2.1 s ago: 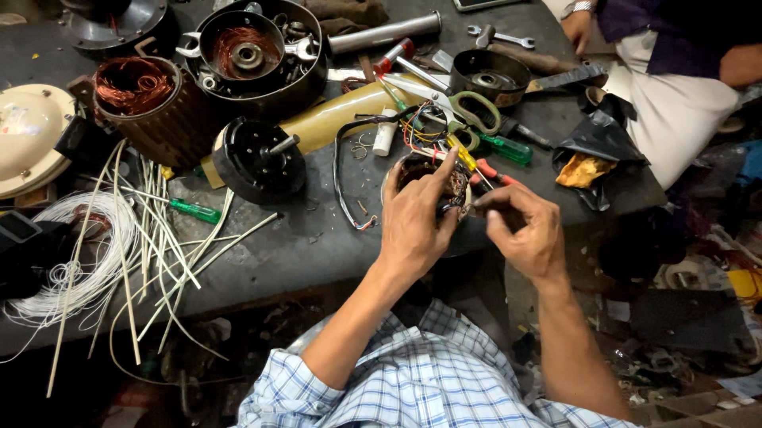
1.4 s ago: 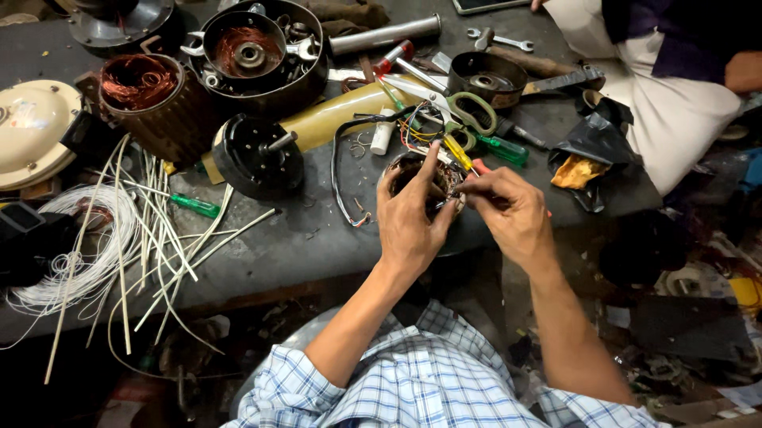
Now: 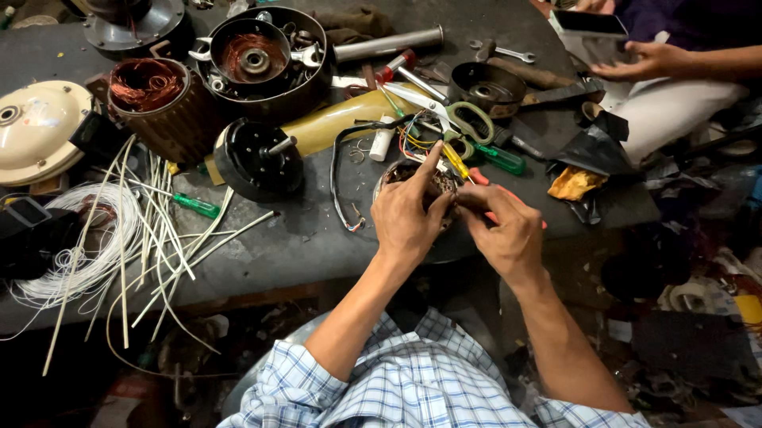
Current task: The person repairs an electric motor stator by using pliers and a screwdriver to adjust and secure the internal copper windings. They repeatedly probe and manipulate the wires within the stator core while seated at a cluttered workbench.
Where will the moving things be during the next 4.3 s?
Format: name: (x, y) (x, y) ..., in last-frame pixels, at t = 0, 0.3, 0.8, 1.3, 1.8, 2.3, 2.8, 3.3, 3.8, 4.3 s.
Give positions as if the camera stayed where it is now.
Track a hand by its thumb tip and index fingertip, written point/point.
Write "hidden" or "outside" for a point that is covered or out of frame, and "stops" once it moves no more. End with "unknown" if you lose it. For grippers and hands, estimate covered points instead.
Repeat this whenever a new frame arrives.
small stator with copper windings: (417, 194) (417, 193) (415, 177) (410, 179) (409, 189) (402, 195) (401, 193) (404, 196) (407, 192) (410, 188)
left hand: (450, 196)/(439, 141) (447, 196)/(439, 140) (440, 185)/(436, 127) (439, 189)/(443, 133) (443, 198)/(438, 137) (441, 200)/(433, 148) (431, 201)/(424, 141) (436, 213)/(427, 143) (437, 206)/(422, 135) (438, 221)/(430, 140)
right hand: (460, 207)/(464, 188) (458, 205)/(459, 192) (450, 219)/(454, 212) (450, 194)/(440, 182) (464, 197)/(462, 176) (467, 236)/(461, 225) (446, 212)/(447, 193) (453, 197)/(456, 182) (471, 174)/(470, 167) (490, 190)/(486, 177)

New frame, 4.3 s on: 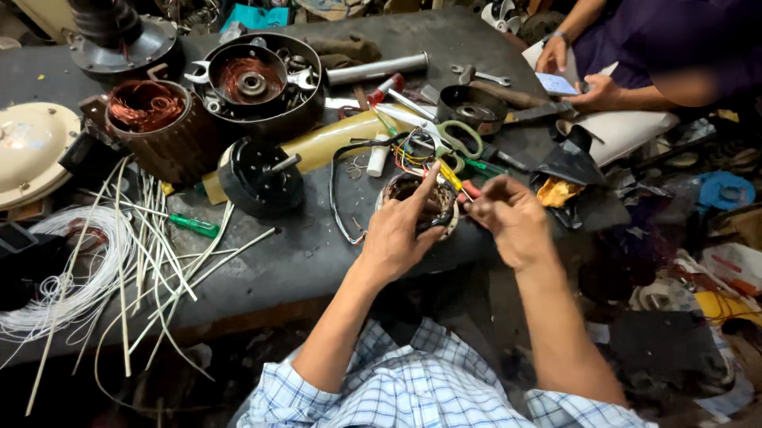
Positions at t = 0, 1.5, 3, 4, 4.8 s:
red-handled pliers: (472, 194) (492, 229) (482, 293) (486, 262) (473, 254)
left hand: (440, 234)/(434, 163) (442, 236)/(454, 205) (430, 268)/(431, 244) (505, 194)/(489, 193) (497, 187)/(484, 190)
right hand: (482, 206)/(479, 194) (493, 242)/(504, 227) (509, 345)/(486, 320) (495, 298)/(491, 264) (481, 271)/(477, 259)

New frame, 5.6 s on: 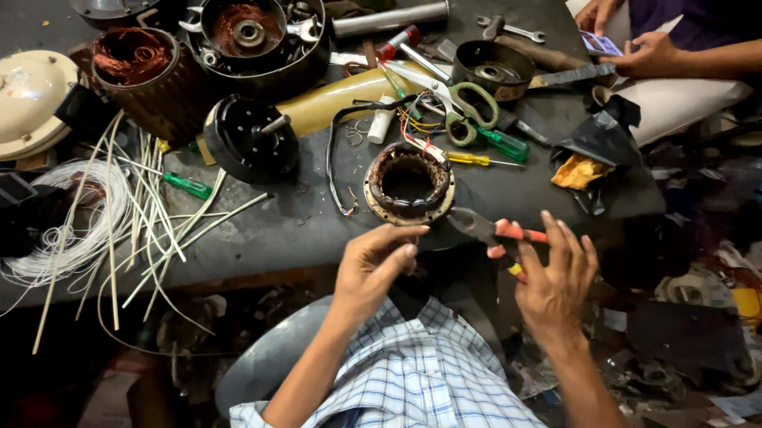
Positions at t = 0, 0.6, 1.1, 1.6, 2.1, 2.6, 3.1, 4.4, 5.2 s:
small stator with copper windings: (408, 184) (408, 184) (408, 184) (390, 181) (402, 171) (407, 169) (416, 166) (424, 166) (410, 161)
red-handled pliers: (505, 239) (502, 197) (505, 190) stops
black plastic bag with yellow contents: (591, 158) (591, 158) (591, 158) (591, 158) (591, 158) (591, 158) (591, 158) (594, 130) outside
left hand: (415, 250)/(426, 233) (475, 313)/(489, 293) (464, 286)/(481, 266) (444, 207)/(474, 163) (447, 208)/(459, 159) (448, 207)/(464, 168) (451, 207)/(469, 170) (458, 203)/(473, 169) (452, 217)/(471, 184)
right hand: (519, 269)/(521, 233) (506, 230)/(517, 202) (462, 236)/(463, 226) (477, 215)/(480, 202) (472, 233)/(471, 229) (503, 223)/(499, 213) (638, 190)/(640, 119) (597, 159)/(595, 116) outside

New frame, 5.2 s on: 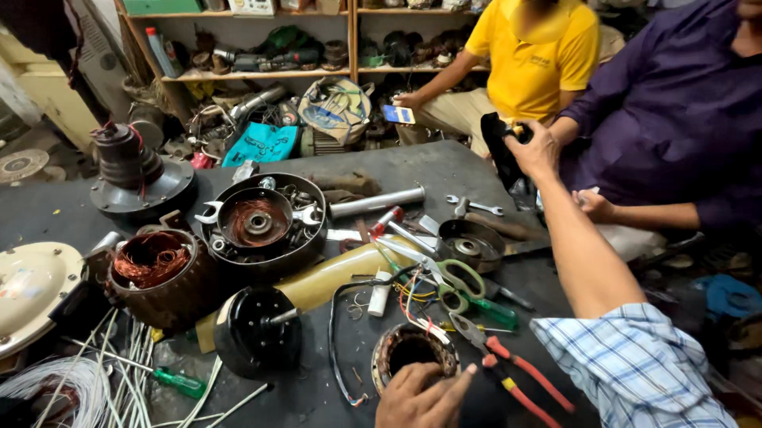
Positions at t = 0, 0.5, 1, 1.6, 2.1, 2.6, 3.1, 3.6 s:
small stator with copper windings: (414, 360) (416, 361) (413, 361) (408, 361) (423, 389) (421, 399) (420, 397) (427, 394)
black plastic bag with yellow contents: (506, 145) (487, 132) (477, 118) (583, 385) stops
left hand: (452, 398)/(469, 368) (448, 389)/(476, 377) (448, 394)/(471, 379) (438, 407)/(447, 367) (409, 420)/(391, 359) (410, 425)/(399, 360) (413, 422)/(395, 353) (413, 420)/(394, 342)
right hand: (507, 136)/(520, 122) (492, 133)/(510, 121) (490, 134)/(514, 108) (508, 220)/(506, 192) (456, 426)/(452, 394) outside/(434, 409) outside/(428, 418) outside/(431, 426)

